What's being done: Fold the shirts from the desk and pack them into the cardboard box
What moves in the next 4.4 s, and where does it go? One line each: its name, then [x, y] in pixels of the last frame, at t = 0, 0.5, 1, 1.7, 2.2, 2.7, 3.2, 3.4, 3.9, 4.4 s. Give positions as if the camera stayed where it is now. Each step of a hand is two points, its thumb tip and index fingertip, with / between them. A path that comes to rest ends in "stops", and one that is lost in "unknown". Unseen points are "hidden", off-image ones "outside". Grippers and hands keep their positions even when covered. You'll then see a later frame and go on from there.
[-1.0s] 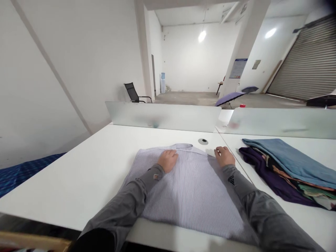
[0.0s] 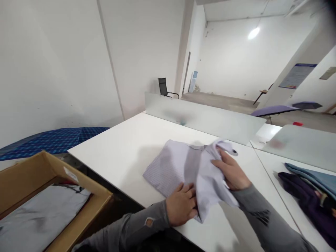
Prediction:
lavender striped shirt: [190, 175] [171, 167] [168, 180] [161, 187] [44, 204] outside [18, 213] [24, 214] [24, 217] [31, 209]
left hand: [199, 216]/[202, 201] [181, 198]/[178, 192] [136, 190]/[135, 197] [133, 210]/[126, 201] outside outside [49, 193]/[46, 193] [71, 190]/[63, 182] [70, 201]/[57, 192] [21, 247]/[35, 221]
right hand: [211, 160]/[210, 148] [166, 154]/[166, 147] [181, 182]/[179, 174] [184, 194]/[188, 191] [80, 184]/[84, 170] [28, 186]/[30, 182] unknown

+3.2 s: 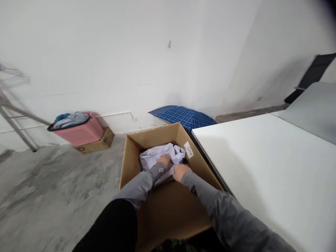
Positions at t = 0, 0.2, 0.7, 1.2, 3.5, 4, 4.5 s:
left hand: [172, 157]/[169, 155] [180, 164]/[176, 153] [177, 171]/[172, 158] [155, 177]/[160, 167] outside outside unknown

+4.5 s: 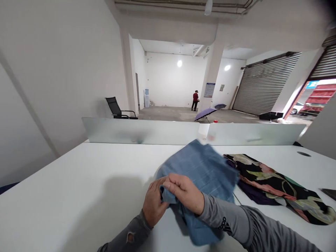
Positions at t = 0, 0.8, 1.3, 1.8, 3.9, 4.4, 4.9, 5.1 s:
blue checked shirt: [201, 182] outside outside outside [158, 181] [156, 196] [153, 205] [155, 207]
left hand: [168, 193]/[167, 178] [131, 185]/[128, 175] [147, 204]/[148, 213] [154, 210]/[150, 205] [68, 136]/[55, 130] [134, 193]/[127, 201] [126, 195]/[125, 195] [133, 200]/[130, 200]
right hand: [167, 177]/[174, 186] [192, 204]/[188, 209] [179, 194]/[173, 194] [185, 186]/[183, 189] [176, 133]/[177, 128] [177, 159]/[174, 157] [213, 166]/[216, 169] [179, 249]/[173, 226]

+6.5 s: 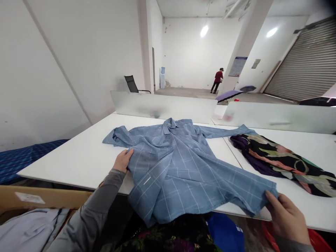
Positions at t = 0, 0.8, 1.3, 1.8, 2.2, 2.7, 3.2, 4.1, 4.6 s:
blue checked shirt: [176, 167] [174, 173] [175, 174] [172, 167] [163, 157] [156, 150] [156, 156] [175, 161] [170, 157]
left hand: [135, 147]/[131, 153] [121, 180]/[109, 175] [130, 208]/[127, 218] [163, 171]/[163, 166] [133, 136]/[136, 134] [123, 138]/[120, 131] [116, 137]/[117, 134] [167, 146]/[166, 140] [174, 150]/[177, 146]

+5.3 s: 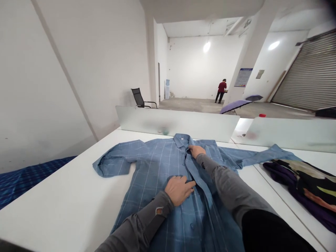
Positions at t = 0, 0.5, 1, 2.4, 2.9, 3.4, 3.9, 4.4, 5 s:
blue checked shirt: [178, 185] [178, 183] [186, 186] [187, 189] [191, 200] [189, 211] [191, 211] [190, 216] [193, 220]
left hand: [193, 190]/[195, 184] [193, 188]/[189, 187] [191, 189]/[192, 179] [173, 177]/[181, 172] [177, 181]/[181, 169] [175, 179]/[180, 173] [177, 180]/[177, 166] outside outside
right hand: [192, 149]/[189, 146] [189, 145]/[188, 139] [211, 147]/[210, 147] [187, 154]/[189, 151] [201, 182]/[202, 165] [218, 222]/[214, 218] [208, 232]/[205, 216] outside outside

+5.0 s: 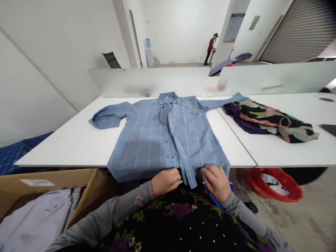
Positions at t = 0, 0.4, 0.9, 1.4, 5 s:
blue checked shirt: [169, 139] [170, 138] [170, 140] [171, 141] [177, 138]
right hand: [204, 173]/[199, 171] [200, 186]/[198, 176] [220, 173]/[219, 182] [190, 187]/[191, 187] unknown

